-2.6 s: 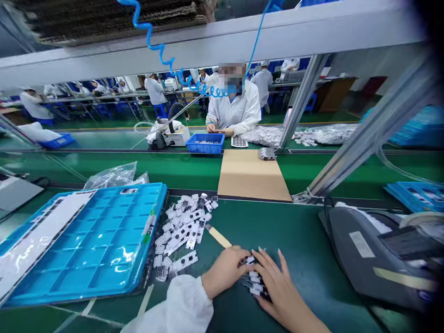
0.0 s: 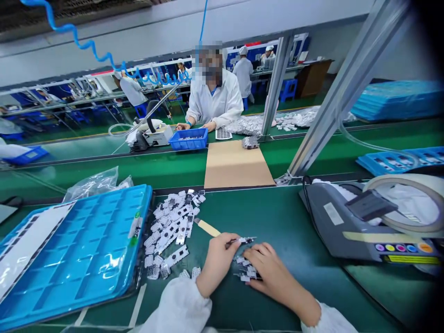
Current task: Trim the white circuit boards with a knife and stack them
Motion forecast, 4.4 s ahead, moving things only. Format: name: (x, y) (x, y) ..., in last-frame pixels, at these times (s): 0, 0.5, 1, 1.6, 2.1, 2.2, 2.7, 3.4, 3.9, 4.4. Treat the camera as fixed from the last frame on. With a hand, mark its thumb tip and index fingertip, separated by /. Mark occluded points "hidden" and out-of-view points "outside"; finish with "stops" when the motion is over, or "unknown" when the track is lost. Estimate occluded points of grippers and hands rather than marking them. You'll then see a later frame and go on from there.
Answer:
stack of white circuit boards: (247, 266) (248, 264) (257, 262) (257, 261) (256, 258) (255, 259) (253, 256) (249, 251) stops
left hand: (237, 242)/(243, 242) (245, 268)/(250, 247) (257, 287)/(252, 242) (255, 282)/(249, 237) (253, 276)/(247, 238) (253, 276)/(247, 238) (251, 277)/(248, 234) (249, 274)/(247, 234) (250, 280)/(250, 233) (246, 268)/(246, 229)
right hand: (246, 278)/(240, 256) (246, 276)/(241, 253) (272, 259)/(265, 252) (281, 237)/(276, 240) (257, 239)/(252, 239) (265, 249)/(261, 247) (260, 252)/(259, 254) (251, 251)/(250, 248) (259, 256)/(256, 256) (253, 260)/(253, 232)

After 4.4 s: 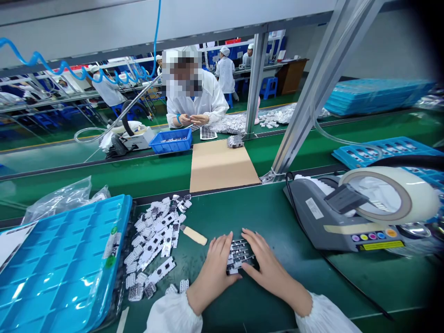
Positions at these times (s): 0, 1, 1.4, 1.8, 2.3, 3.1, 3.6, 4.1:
stack of white circuit boards: (239, 255) (238, 257) (235, 255) (232, 254) (220, 251) (161, 291) (159, 295) (166, 285)
left hand: (236, 274)/(234, 234) (237, 271)/(232, 235) (235, 282)/(231, 239) (235, 276)/(228, 240) (189, 257)/(237, 241) (135, 289)/(196, 260) (146, 296)/(210, 236) (166, 276)/(212, 246)
right hand: (242, 265)/(240, 237) (236, 283)/(233, 235) (239, 264)/(236, 225) (254, 209)/(253, 197) (254, 205)/(250, 201) stops

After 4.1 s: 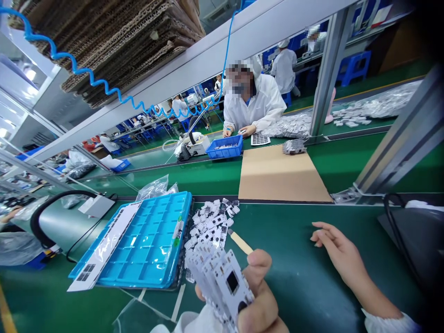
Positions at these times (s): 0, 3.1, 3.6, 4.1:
stack of white circuit boards: (219, 280) (302, 149) stops
left hand: (218, 273)/(263, 261) (300, 159)/(296, 148) (300, 143)/(298, 143) (272, 138)/(269, 138)

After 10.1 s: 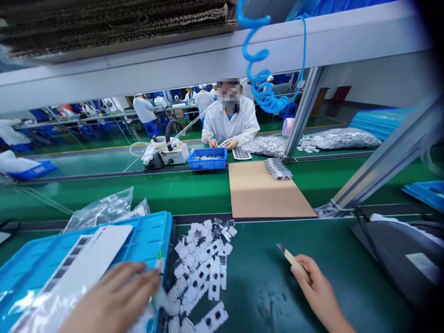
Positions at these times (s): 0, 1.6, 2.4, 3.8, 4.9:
knife with a tape-wrapped handle: (293, 262) (296, 231) hidden (330, 304) outside
white circuit board with black chips: hidden hidden (214, 251) (283, 288) (297, 301)
white circuit board with a display module: hidden (265, 303) (261, 280) stops
left hand: (151, 292)/(170, 279) (259, 264)/(250, 260) (207, 246)/(212, 233) (292, 290)/(284, 267) (296, 305)/(292, 277)
right hand: (292, 265)/(292, 260) (297, 237)/(294, 230) unknown

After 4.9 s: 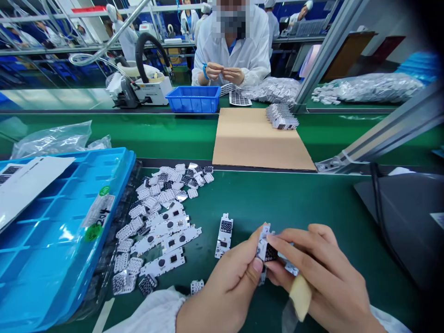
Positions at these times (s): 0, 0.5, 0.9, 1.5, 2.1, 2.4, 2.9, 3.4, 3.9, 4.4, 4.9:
knife with a tape-wrapped handle: (297, 303) (294, 302) (282, 299) (308, 221) (325, 224) (333, 226) (333, 231) (330, 222) (289, 240) (274, 244) (273, 245)
white circuit board with black chips: (264, 252) (263, 252) (259, 256) (254, 259) (256, 260) (258, 262) (261, 275) (249, 247) (260, 251) (258, 242) (256, 240)
small square display module: (271, 251) (270, 249) (261, 247) (247, 242) (252, 248) (256, 250) (263, 262) (249, 237) hidden hidden hidden
left hand: (262, 257)/(265, 226) (264, 251)/(284, 237) (264, 249)/(272, 241) (248, 233)/(261, 246) (256, 240)/(262, 243) (260, 240)/(264, 244) (268, 253)/(268, 264) (254, 232)/(255, 241) (268, 256)/(266, 247) (252, 250)/(254, 237) (249, 249)/(251, 238)
right hand: (276, 255)/(268, 242) (276, 252)/(267, 241) (270, 252)/(257, 240) (301, 224)/(305, 244) (286, 240)/(280, 244) (292, 233)/(283, 243) (298, 247)/(295, 265) (324, 224)/(318, 231) (297, 238)/(289, 244) (280, 243)/(279, 247) (277, 243)/(276, 245)

